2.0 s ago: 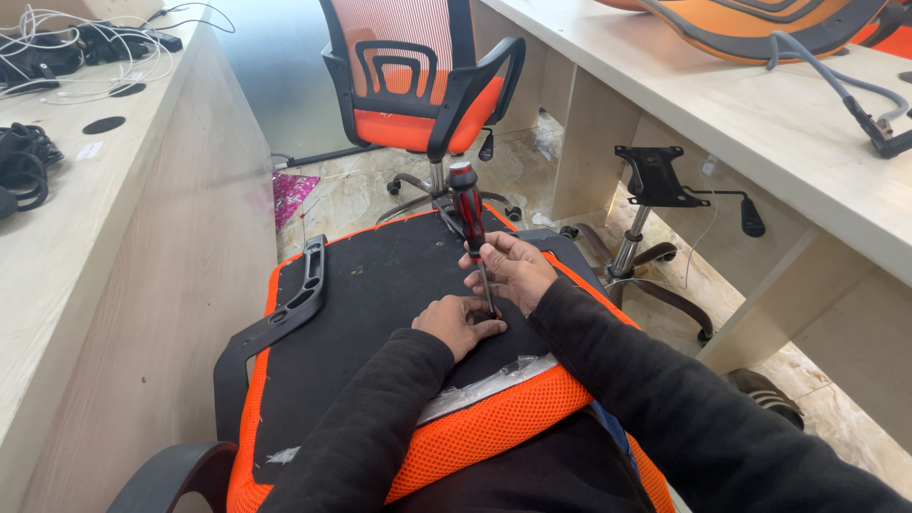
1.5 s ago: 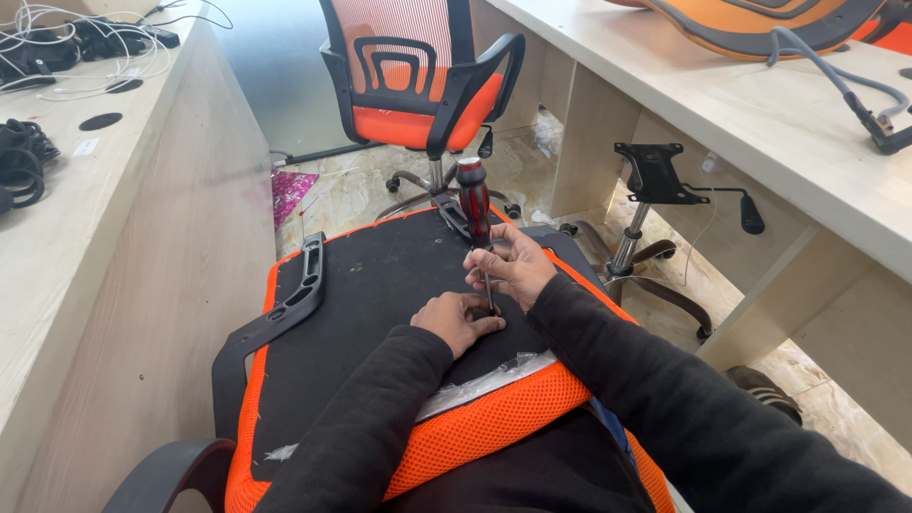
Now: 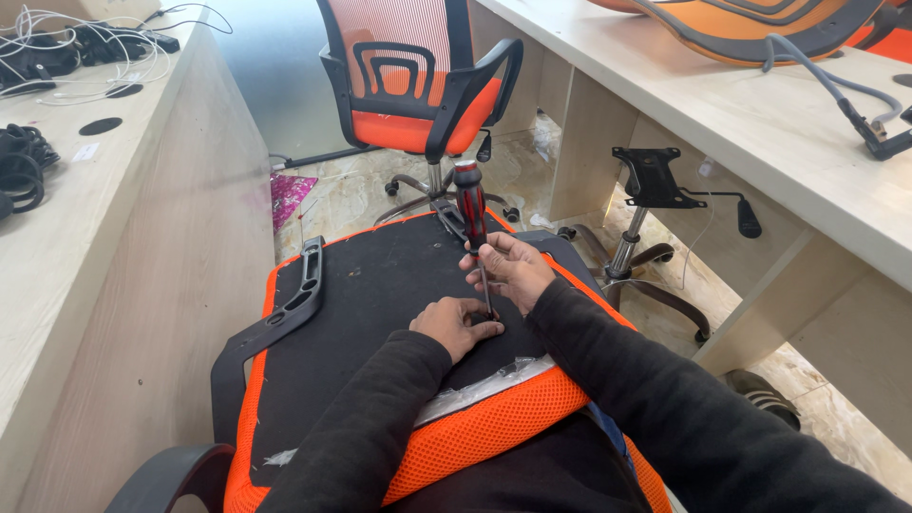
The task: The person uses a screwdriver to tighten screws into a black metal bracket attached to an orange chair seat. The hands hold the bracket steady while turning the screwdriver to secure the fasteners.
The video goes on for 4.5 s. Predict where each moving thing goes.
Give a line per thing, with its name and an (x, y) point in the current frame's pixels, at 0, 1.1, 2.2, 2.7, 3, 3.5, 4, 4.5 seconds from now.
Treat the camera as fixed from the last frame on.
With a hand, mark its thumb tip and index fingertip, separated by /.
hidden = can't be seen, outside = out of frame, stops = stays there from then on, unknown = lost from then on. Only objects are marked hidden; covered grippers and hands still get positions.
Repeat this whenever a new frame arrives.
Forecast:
left hand: (502, 329)/(491, 322) (503, 329)/(491, 323) (502, 329)/(490, 322) (502, 330)/(490, 322) (501, 330)/(489, 322) (501, 330)/(489, 322) (501, 330)/(489, 322) (498, 311)/(491, 310)

